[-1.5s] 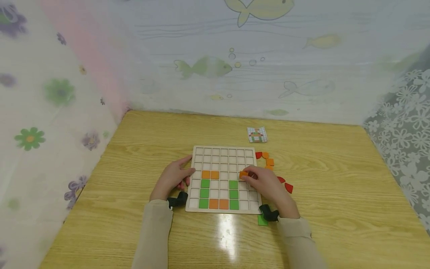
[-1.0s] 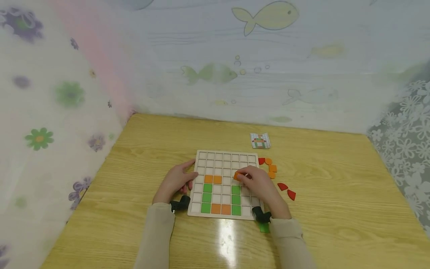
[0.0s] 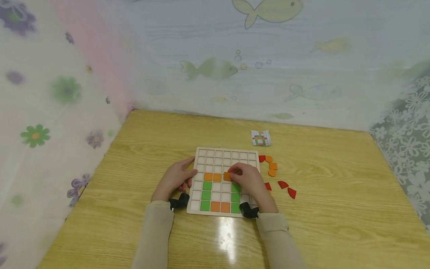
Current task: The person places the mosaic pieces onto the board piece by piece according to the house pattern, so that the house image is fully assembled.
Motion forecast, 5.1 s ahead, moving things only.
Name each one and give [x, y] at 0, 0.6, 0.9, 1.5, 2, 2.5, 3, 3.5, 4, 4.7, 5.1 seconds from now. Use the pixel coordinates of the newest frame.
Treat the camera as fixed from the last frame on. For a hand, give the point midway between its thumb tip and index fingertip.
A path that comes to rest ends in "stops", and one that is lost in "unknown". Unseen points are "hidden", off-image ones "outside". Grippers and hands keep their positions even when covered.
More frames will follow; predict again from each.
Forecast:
orange square tile: hidden [268, 194] [268, 194] [268, 194] [268, 194] [268, 194] [267, 193] [268, 195] [268, 194] [260, 183] [250, 182]
right hand: [227, 174] [226, 176] [227, 173] [243, 172] [251, 178] [262, 188] [264, 194] [264, 197] [264, 194] [254, 181] [245, 180]

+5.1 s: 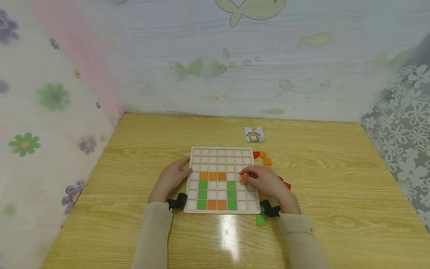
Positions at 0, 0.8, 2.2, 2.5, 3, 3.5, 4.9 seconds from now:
orange square tile: [244, 179] [232, 175] stops
red quarter-circle tile: hidden hidden hidden hidden hidden [264, 174] [252, 172]
right hand: [240, 177] [230, 173] [238, 168] [247, 167] [256, 170] [259, 175] [249, 171]

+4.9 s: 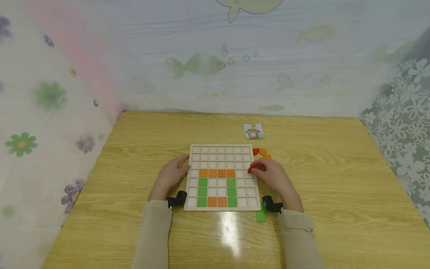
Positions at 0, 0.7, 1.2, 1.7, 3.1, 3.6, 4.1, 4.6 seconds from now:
red quarter-circle tile: [252, 169] [228, 173] [214, 172] [203, 171] [195, 174] stops
right hand: [249, 169] [227, 172] [213, 170] [202, 168] [194, 171] [199, 164] [209, 162] [232, 163]

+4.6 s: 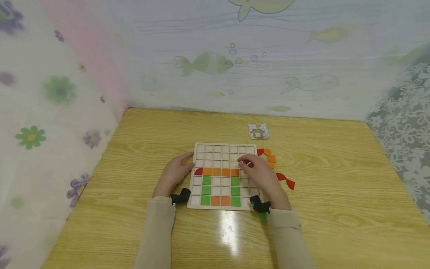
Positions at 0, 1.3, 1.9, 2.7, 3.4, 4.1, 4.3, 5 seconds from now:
red quarter-circle tile: [291, 184] [291, 184] [294, 181] [288, 178] [274, 176] [256, 172] [251, 171] [243, 172]
right hand: [237, 163] [290, 173] [288, 183] [279, 177] [270, 176] [254, 172] [249, 171] [242, 172]

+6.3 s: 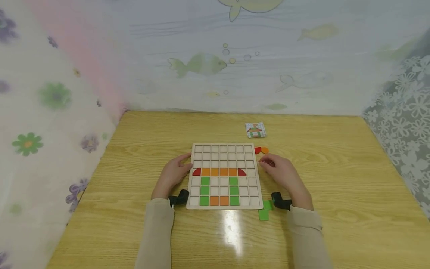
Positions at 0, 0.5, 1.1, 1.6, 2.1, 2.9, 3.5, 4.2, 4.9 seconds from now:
green square tile: [263, 215] [263, 215] [263, 215] [266, 214] [272, 203] [271, 197] [268, 195] [249, 175] [228, 166]
green square tile: [267, 205] [267, 205] [267, 204] [269, 198] [270, 193] [270, 183] stops
right hand: [258, 163] [260, 174] [259, 207] [260, 218] [267, 207] [267, 199] [265, 197] [244, 176] [226, 165]

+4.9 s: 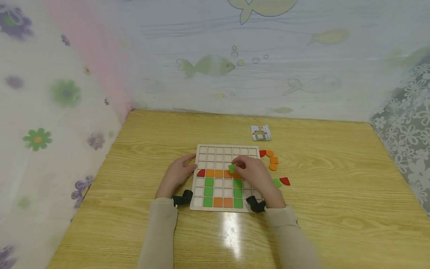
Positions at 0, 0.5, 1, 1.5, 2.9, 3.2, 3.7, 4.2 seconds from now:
green square tile: [232, 168] [226, 165] [219, 164] stops
right hand: [231, 166] [224, 162] [218, 162] [218, 164] [254, 174] [267, 177] [272, 183] [269, 181]

